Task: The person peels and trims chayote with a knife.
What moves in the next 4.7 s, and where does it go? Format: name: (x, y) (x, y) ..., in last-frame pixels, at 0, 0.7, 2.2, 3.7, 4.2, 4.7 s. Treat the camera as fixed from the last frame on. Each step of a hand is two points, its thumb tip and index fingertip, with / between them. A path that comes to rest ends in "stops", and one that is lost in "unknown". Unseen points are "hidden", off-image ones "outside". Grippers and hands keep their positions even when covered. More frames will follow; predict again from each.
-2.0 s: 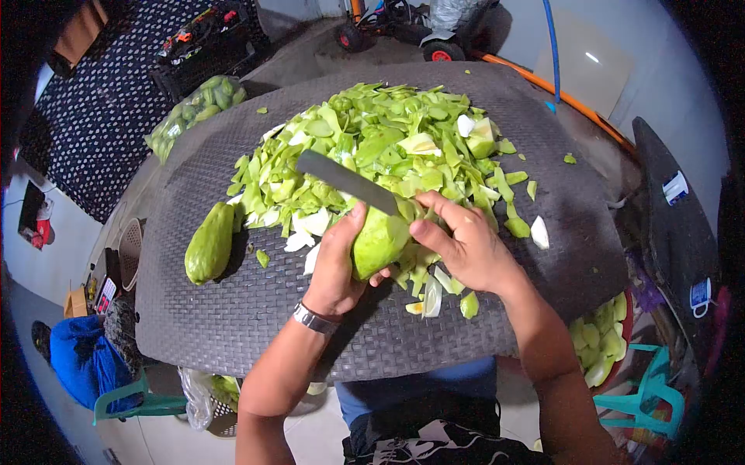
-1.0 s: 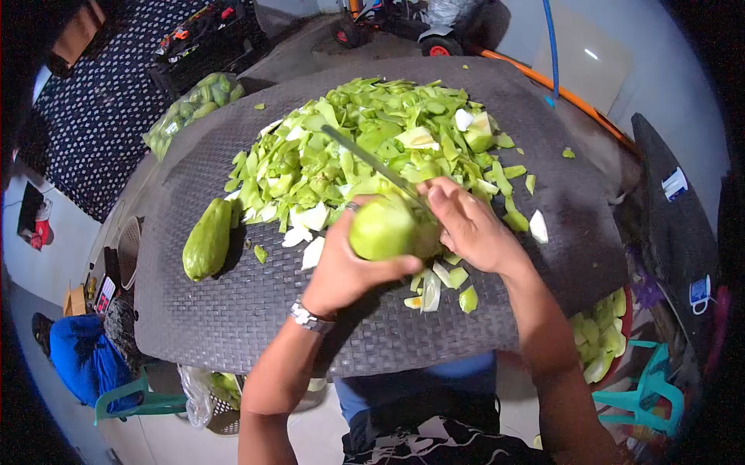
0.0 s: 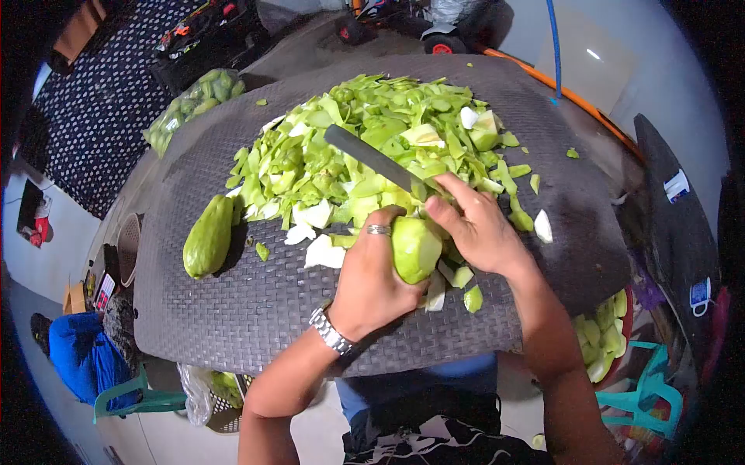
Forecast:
partly peeled chayote: (414, 248) (352, 215) (384, 229) (385, 256) (383, 251) (365, 237)
black-handled kitchen knife: (396, 173) (405, 163) (406, 164) (364, 221) (356, 232) (362, 210)
left hand: (427, 263)/(398, 211) (314, 187)/(344, 187) (363, 197)/(391, 197) (363, 216)/(378, 201) (353, 215)/(385, 214) (327, 190)/(364, 186)
right hand: (428, 200)/(433, 184) (437, 182)/(436, 201) (434, 192)/(405, 189) (397, 260)/(407, 175) (396, 262)/(407, 189) (392, 257)/(411, 180)

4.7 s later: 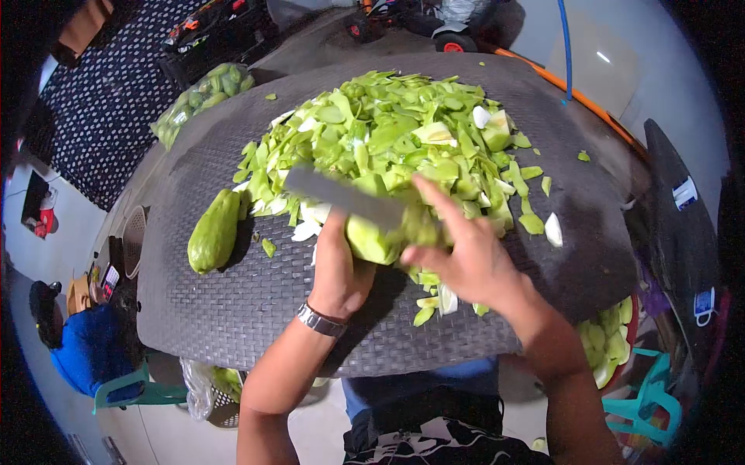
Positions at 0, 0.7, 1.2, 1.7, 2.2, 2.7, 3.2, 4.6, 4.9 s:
partly peeled chayote: (375, 236) (374, 219) (390, 227) (373, 225) (368, 220) (378, 217) (374, 217) (389, 240) (373, 238)
black-handled kitchen knife: (372, 208) (348, 257) (360, 236) (449, 188) (343, 267) (352, 235) (347, 248) (449, 191) (368, 215)
left hand: (337, 187)/(375, 184) (342, 198)/(386, 196) (358, 217)/(393, 210) (335, 186)/(387, 185) (331, 195)/(383, 188) (342, 201)/(377, 194) (340, 202)/(382, 192) (366, 198)/(411, 203) (347, 197)/(383, 193)
right hand: (403, 258)/(423, 179) (386, 286)/(398, 191) (401, 265)/(418, 172) (470, 171)/(420, 221) (380, 293)/(398, 201) (386, 277)/(400, 194) (387, 282)/(400, 194) (467, 171)/(426, 234) (398, 254)/(419, 186)

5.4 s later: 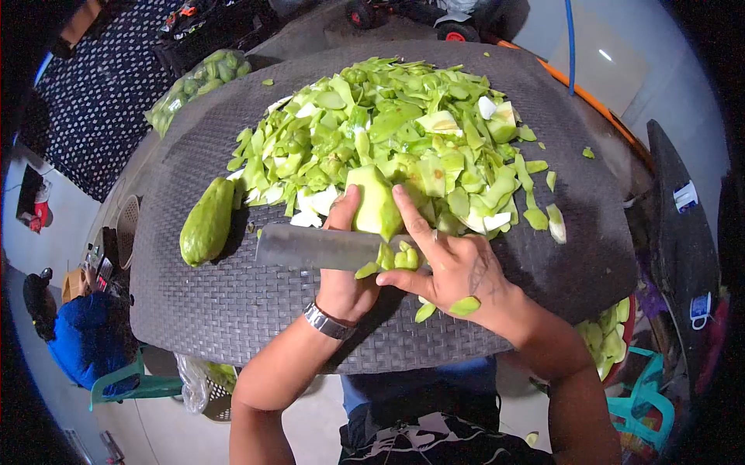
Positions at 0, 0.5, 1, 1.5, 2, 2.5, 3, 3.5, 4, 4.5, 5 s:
partly peeled chayote: (374, 209) (385, 208) (393, 217) (390, 229) (382, 213) (379, 208) (394, 218) (389, 224) (376, 222) (397, 229) (393, 233)
black-handled kitchen knife: (352, 251) (357, 231) (361, 234) (454, 178) (350, 255) (353, 236) (356, 244) (464, 177) (344, 261) (357, 226) (452, 183)
left hand: (345, 195)/(378, 186) (353, 190)/(390, 185) (367, 193)/(399, 190) (358, 180)/(409, 189) (347, 188)/(388, 183) (347, 188)/(379, 181) (360, 188)/(408, 192) (349, 183)/(407, 192) (347, 191)/(391, 186) (357, 191)/(400, 189) (364, 184)/(416, 195)
right hand: (387, 282)/(404, 194) (396, 269)/(411, 178) (399, 268)/(420, 171) (479, 168)/(457, 253) (385, 286)/(411, 189) (393, 270)/(401, 187) (402, 274)/(417, 176) (493, 159)/(426, 198) (384, 293)/(395, 205) (402, 266)/(418, 179) (479, 167)/(412, 192)

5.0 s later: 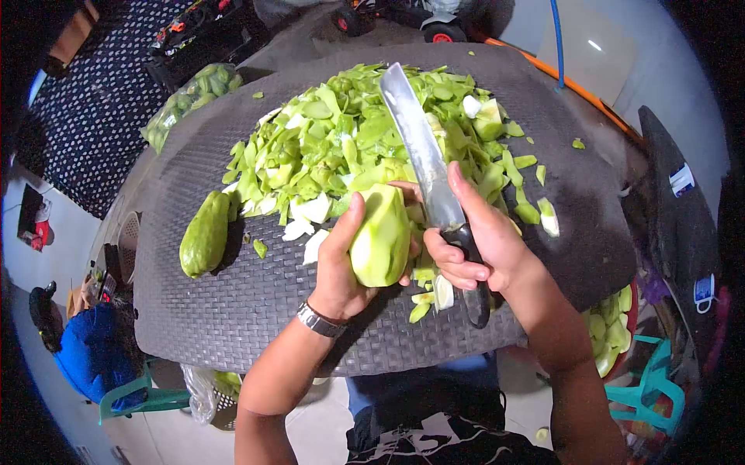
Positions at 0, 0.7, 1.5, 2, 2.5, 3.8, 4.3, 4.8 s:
partly peeled chayote: (380, 236) (360, 224) (365, 225) (373, 223) (382, 219) (362, 224) (362, 213) (381, 229)
black-handled kitchen knife: (434, 184) (340, 267) (334, 272) (341, 253) (348, 245) (342, 271) (350, 235) (350, 245)
left hand: (348, 190)/(400, 198) (331, 193)/(377, 187) (335, 198)/(376, 186) (346, 195)/(383, 195) (354, 197)/(396, 194) (339, 193)/(371, 185) (335, 192)/(372, 184) (352, 198)/(391, 197)
right hand: (459, 166)/(396, 195) (377, 295)/(383, 208) (377, 294)/(379, 202) (395, 278)/(389, 185) (397, 266)/(400, 175) (378, 293)/(382, 198) (398, 268)/(379, 197) (407, 267)/(396, 184)

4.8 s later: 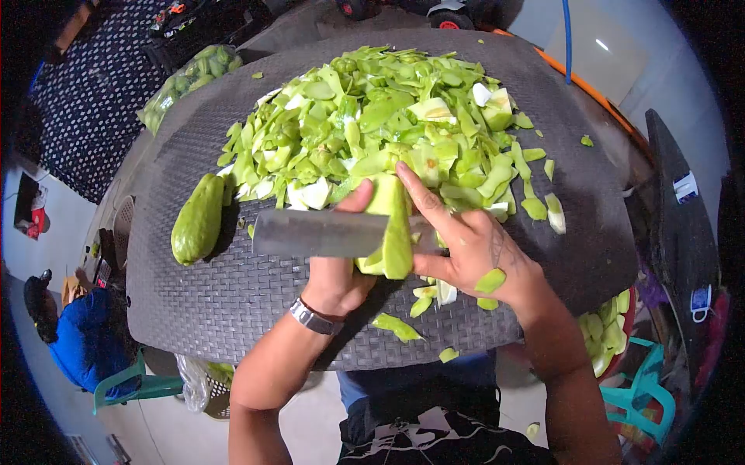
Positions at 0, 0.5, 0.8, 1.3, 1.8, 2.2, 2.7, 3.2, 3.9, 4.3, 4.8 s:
partly peeled chayote: (385, 219) (383, 243) (391, 237) (369, 204) (379, 205) (391, 224) (426, 292) (453, 318) (424, 278) (448, 299) (434, 314)
black-handled kitchen knife: (352, 235) (355, 221) (398, 157) (342, 250) (346, 238) (410, 163) (456, 174) (470, 204) (485, 234) (479, 252) (482, 252)
left hand: (355, 184)/(396, 184) (360, 196)/(385, 190) (364, 190)/(403, 195) (329, 170)/(386, 172) (352, 177)/(392, 183) (360, 173)/(406, 194) (449, 345)/(480, 232) (471, 349)/(479, 241) (423, 301)/(420, 195) (440, 330)/(460, 224) (435, 339)/(466, 243)
right hand: (411, 260)/(403, 171) (419, 245)/(407, 172) (426, 196)/(415, 184) (383, 288)/(402, 171) (397, 268)/(399, 176) (434, 205)/(422, 206) (471, 176)/(503, 131) (507, 199)/(514, 159) (544, 257)/(536, 204) (535, 266)/(529, 213) (527, 269)/(528, 223)

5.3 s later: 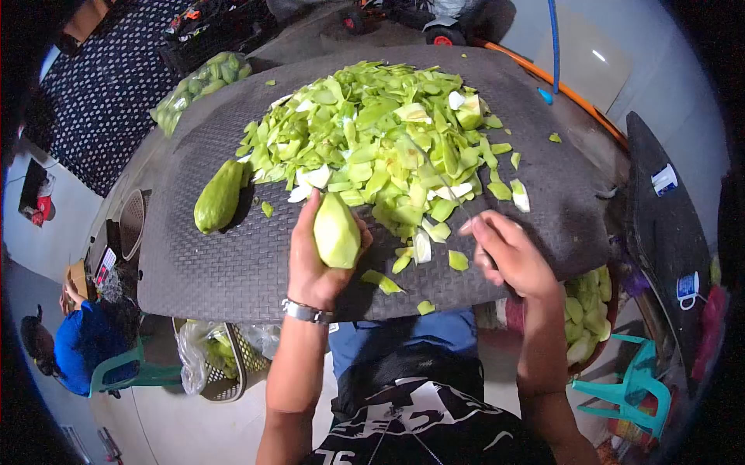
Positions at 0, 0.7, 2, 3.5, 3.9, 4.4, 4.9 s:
partly peeled chayote: (336, 231) (372, 232) (381, 256) (377, 270) (380, 266) (379, 263) (387, 259)
black-handled kitchen knife: (448, 189) (369, 246) (377, 266) (385, 271) (388, 274) (378, 268) (391, 255)
left hand: (310, 191)/(340, 201) (344, 208)/(365, 200) (346, 224)/(359, 223) (403, 270)/(377, 232) (375, 302)/(315, 213) (379, 287)/(382, 240) (404, 281)/(386, 227)
right hand: (475, 222)/(467, 235) (399, 289)/(407, 237) (404, 313)/(415, 241) (409, 305)/(412, 314) (407, 304)/(426, 271) (410, 270)/(420, 265) (423, 268)/(419, 251)

